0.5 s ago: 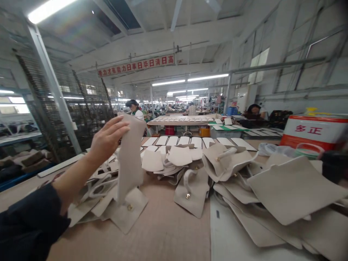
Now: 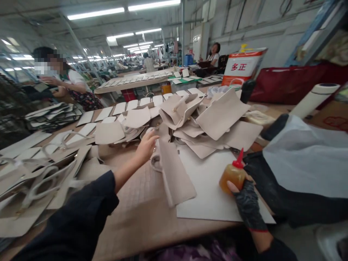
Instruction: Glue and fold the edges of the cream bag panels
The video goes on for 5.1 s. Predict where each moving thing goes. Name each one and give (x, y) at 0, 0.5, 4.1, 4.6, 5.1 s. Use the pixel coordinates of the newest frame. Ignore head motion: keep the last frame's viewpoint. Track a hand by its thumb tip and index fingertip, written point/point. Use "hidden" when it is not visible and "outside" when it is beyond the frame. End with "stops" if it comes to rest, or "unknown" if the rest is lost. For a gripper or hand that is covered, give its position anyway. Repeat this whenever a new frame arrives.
amber glue bottle with red nozzle: (233, 178) (242, 178) (227, 177) (224, 181) (219, 193)
cream bag panel: (174, 173) (163, 177) (171, 172) stops
left hand: (156, 141)/(160, 139) (157, 173)/(151, 158) (188, 174)/(189, 177) stops
right hand: (228, 181)/(238, 173) (252, 177)/(241, 172) (230, 176)/(237, 170) (228, 177)/(233, 172) (224, 190)/(228, 184)

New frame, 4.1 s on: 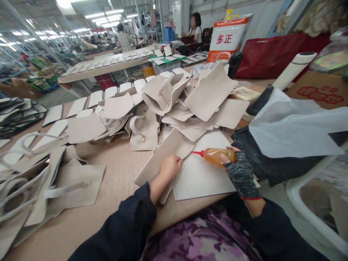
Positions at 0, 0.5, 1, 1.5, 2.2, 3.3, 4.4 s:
amber glue bottle with red nozzle: (219, 157) (216, 161) (212, 173) (206, 185) (216, 182) (220, 161) (213, 150)
cream bag panel: (163, 161) (163, 162) (164, 161) (164, 161) (164, 161) (170, 160) (148, 175)
left hand: (181, 160)/(182, 163) (181, 160)/(182, 163) (181, 160)/(182, 163) (182, 161)/(182, 162) (181, 163)/(183, 164) (179, 172)/(195, 155) (134, 185)/(130, 169)
right hand: (222, 155)/(227, 148) (220, 157)/(224, 151) (217, 170)/(219, 163) (211, 180)/(212, 173) (223, 176)/(216, 172) (224, 160)/(214, 156) (216, 157)/(215, 150)

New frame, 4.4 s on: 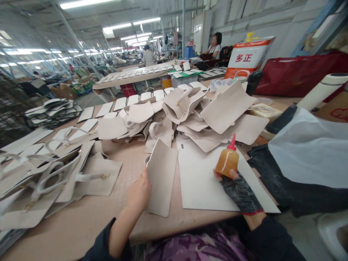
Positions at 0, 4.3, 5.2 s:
amber glue bottle with red nozzle: (227, 162) (229, 173) (226, 173)
cream bag panel: (161, 176) (121, 145) (121, 145)
left hand: (148, 183)/(146, 168) (180, 187)/(181, 182) (185, 185)/(188, 175)
right hand: (230, 170)/(229, 163) (234, 176)/(235, 168) unknown

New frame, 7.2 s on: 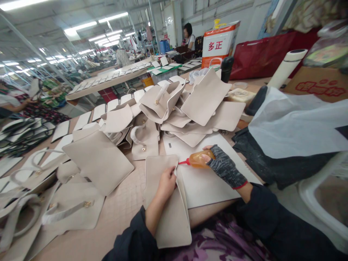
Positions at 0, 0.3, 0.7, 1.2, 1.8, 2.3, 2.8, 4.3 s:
amber glue bottle with red nozzle: (201, 159) (203, 166) (208, 176) (215, 190) (222, 204) (228, 210) (238, 165) (205, 162)
cream bag panel: (167, 202) (167, 201) (167, 200) (167, 198) (167, 197) (167, 196) (168, 201) (147, 185)
left hand: (174, 174)/(177, 167) (174, 175)/(177, 167) (175, 175)/(177, 168) (175, 175)/(177, 169) (175, 175)/(177, 168) (175, 175)/(177, 168) (177, 181)/(180, 174) (124, 189)/(132, 177)
right hand: (205, 154)/(205, 149) (207, 158)/(207, 154) (212, 168)/(211, 163) (218, 179)/(217, 174) (224, 191)/(221, 184) (228, 195)/(225, 190) (238, 165)/(223, 163) (203, 176)/(199, 173)

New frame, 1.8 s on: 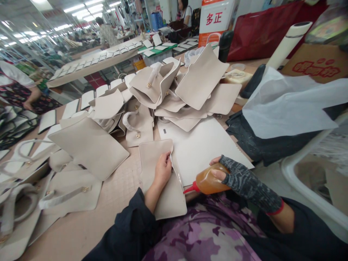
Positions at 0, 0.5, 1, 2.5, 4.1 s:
amber glue bottle with red nozzle: (212, 180) (217, 185) (229, 145) (197, 144) (196, 146)
cream bag panel: (162, 179) (161, 178) (162, 182) (140, 168) (141, 166)
left hand: (169, 159)/(171, 153) (169, 159)/(171, 153) (171, 165)/(173, 158) (117, 172)/(125, 162) (120, 170)/(117, 157)
right hand: (214, 169)/(212, 164) (218, 173)/(215, 168) (228, 145)/(215, 144) (195, 157)/(192, 155) (159, 164)/(158, 158)

